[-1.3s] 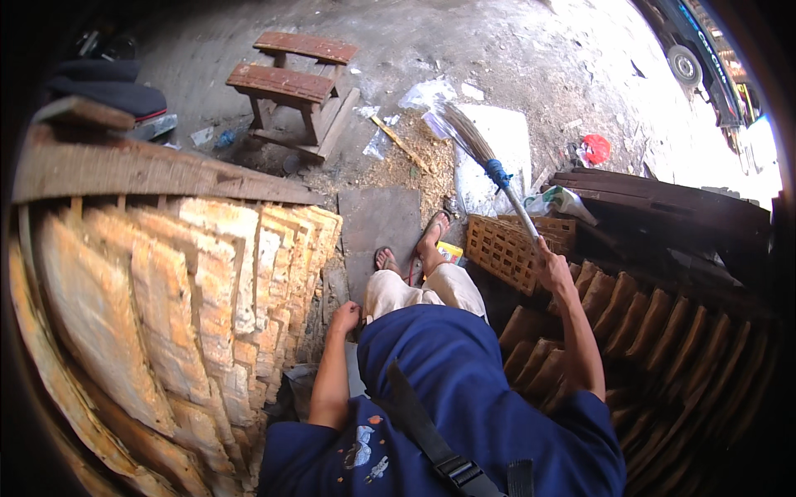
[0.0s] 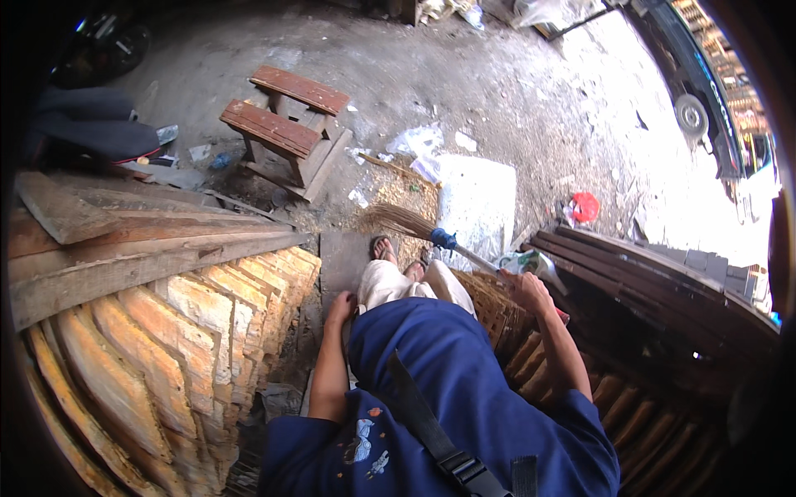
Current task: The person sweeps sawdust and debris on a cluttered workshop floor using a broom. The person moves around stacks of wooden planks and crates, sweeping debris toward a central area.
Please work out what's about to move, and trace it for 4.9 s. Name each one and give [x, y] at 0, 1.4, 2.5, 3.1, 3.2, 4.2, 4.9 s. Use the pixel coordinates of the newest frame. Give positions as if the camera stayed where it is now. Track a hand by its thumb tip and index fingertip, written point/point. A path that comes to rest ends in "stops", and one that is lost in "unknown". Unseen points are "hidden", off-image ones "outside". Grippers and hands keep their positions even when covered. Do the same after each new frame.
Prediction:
straw broom with blue binding: [444, 240] [467, 188] [553, 146] [463, 91] [469, 92] [610, 189] [554, 104]
large clear plastic bag: [415, 140] [415, 140] [415, 140] [415, 140] [415, 140] [587, 160] [589, 167]
small clear plastic wrapper: [428, 168] [428, 168] [512, 126] [550, 101] [550, 101] hidden hidden
left hand: [356, 296]/[353, 295] [460, 271]/[458, 272] [419, 246]/[419, 245] [422, 213]/[421, 213] [422, 207]/[421, 206] [406, 115]/[405, 120] [454, 121]/[451, 125]
right hand: [515, 288]/[506, 269] [550, 197]/[532, 185] [583, 210]/[583, 198] [503, 139]/[498, 136] [503, 138]/[498, 137] [603, 232]/[608, 231] [565, 161]/[561, 150]

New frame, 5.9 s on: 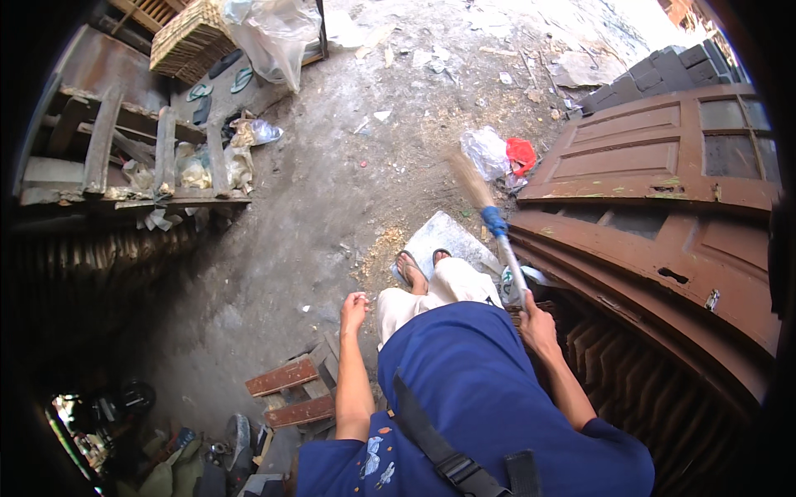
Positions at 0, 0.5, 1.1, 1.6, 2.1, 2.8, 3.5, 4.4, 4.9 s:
straw broom with blue binding: [494, 222] [444, 197] [537, 234] [486, 246] [444, 229] [467, 223] [372, 274] [352, 302] [383, 368]
large clear plastic bag: [485, 153] [485, 153] [503, 150] [492, 153] stops
left hand: [363, 297]/[365, 295] [354, 331]/[356, 332] [362, 296]/[365, 295] [361, 313]/[363, 314] [358, 307]/[361, 305] [368, 304]/[370, 305] [395, 359]/[396, 358] [417, 336]/[420, 334] [458, 345]/[457, 343]
right hand: [524, 314]/[529, 291] [479, 255]/[477, 239] [544, 304]/[554, 289] [527, 329]/[529, 313] [504, 279]/[492, 261] [524, 302]/[521, 275] [431, 265]/[415, 260] [402, 236]/[381, 244] [349, 308]/[351, 326]

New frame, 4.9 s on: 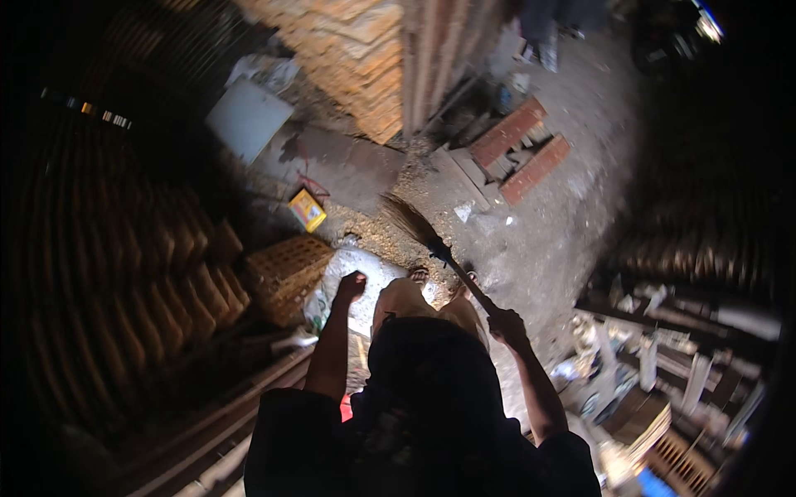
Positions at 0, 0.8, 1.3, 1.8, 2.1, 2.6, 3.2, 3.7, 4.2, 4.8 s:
straw broom with blue binding: [440, 251] [485, 266] [409, 235] [429, 229] [453, 217] [462, 255] [512, 264] [525, 310] [529, 308] [493, 386]
left hand: [363, 282]/[364, 280] [452, 363]/[449, 360] [449, 375]/[450, 372] [520, 353]/[519, 350] [520, 333]/[514, 332] [498, 360]/[496, 357] [509, 380]/[508, 378] [509, 378]/[506, 375] [484, 423]/[484, 420] [476, 428]/[475, 425]
right hand: [490, 322]/[485, 302] [556, 286]/[546, 277] [481, 242]/[468, 230] [498, 206]/[481, 202] [532, 196]/[516, 191] [529, 239]/[513, 234] [573, 271]/[562, 260] [584, 309]/[573, 302] [577, 334]/[572, 321] [535, 395]/[530, 383]

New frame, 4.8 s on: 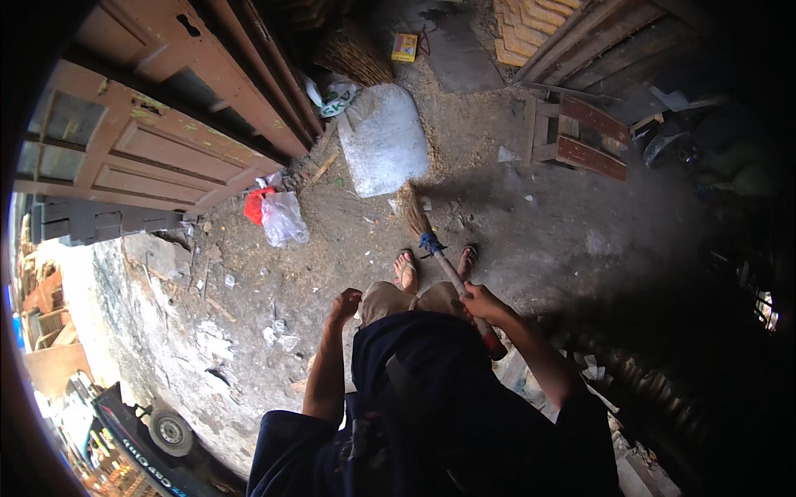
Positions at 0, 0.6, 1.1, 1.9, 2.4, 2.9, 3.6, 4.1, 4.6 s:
straw broom with blue binding: [430, 244] [353, 233] [379, 280] [395, 238] [490, 177] [498, 146] [499, 72] [482, 6] outside
small clear plastic wrapper: [400, 195] [400, 195] [400, 195] [306, 207] stops
left hand: [358, 295]/[361, 293] [343, 309]/[346, 306] [357, 312]/[360, 310] [358, 322]/[361, 320] [373, 270]/[375, 270] [418, 266]/[416, 267] [419, 174]/[420, 178] [374, 72]/[376, 73] [429, 48]/[429, 54]
right hand: [461, 296]/[462, 285] [409, 292]/[408, 274] [476, 294]/[455, 282] [486, 283]/[474, 262] [547, 250]/[546, 229] [544, 201]/[540, 184] [546, 138]/[546, 124] [519, 47]/[519, 39] [503, 2]/outside

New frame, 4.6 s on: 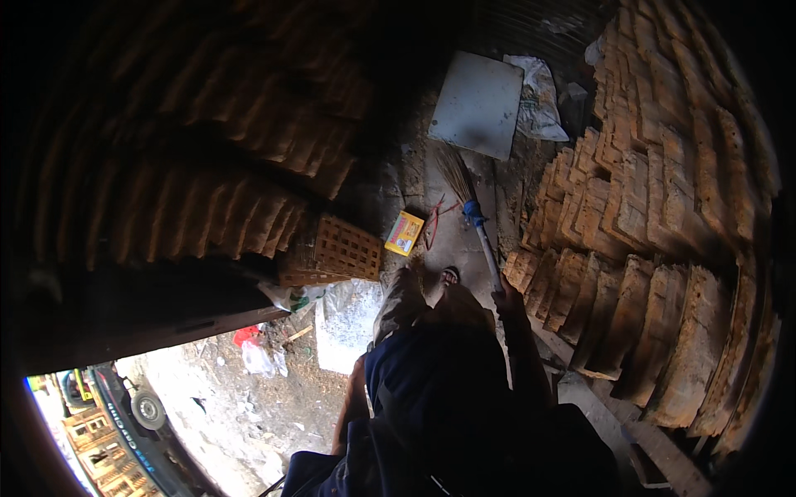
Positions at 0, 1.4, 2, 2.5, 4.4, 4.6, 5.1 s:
straw broom with blue binding: [474, 214] [472, 122] [494, 159] [484, 153] [474, 144] [477, 143] [468, 138]
yellow martabak box: [404, 232] [404, 232] [404, 232] [408, 194] [399, 192] [404, 189] [398, 177]
left hand: [364, 352]/[368, 350] [377, 228]/[375, 227] [417, 184]/[391, 175] [421, 197]/[398, 181] [394, 200]/[387, 209] [402, 198]/[403, 205] [401, 192]/[403, 197]
right hand: [493, 294]/[502, 273] [502, 179]/[511, 169] [510, 216]/[514, 216] [470, 201]/[473, 202] [462, 194]/[464, 194] [463, 195]/[465, 195] [477, 197]/[479, 195]

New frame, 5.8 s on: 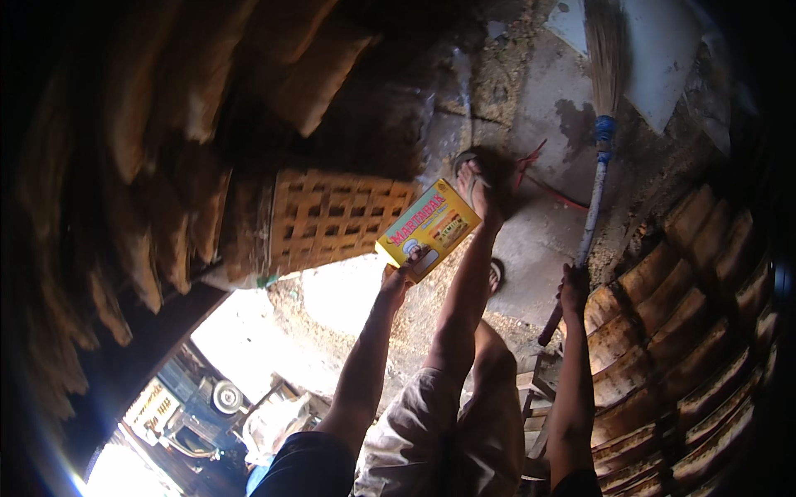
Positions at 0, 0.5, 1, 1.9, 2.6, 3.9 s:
straw broom with blue binding: [604, 137] [568, 185] [518, 241] [505, 305] [636, 356] hidden
yellow martabak box: [428, 230] [339, 311] [280, 331] [231, 326] [231, 326] hidden
left hand: [414, 256]/[418, 249] [339, 329]/[350, 322] [299, 334]/[308, 327] [339, 395]/[342, 393] [354, 383]/[359, 374] [649, 306]/[639, 292]
right hand: [566, 266]/[569, 272] [524, 302]/[525, 306] [481, 325]/[484, 324] [471, 397]/[496, 390] [558, 457]/[568, 444] unknown

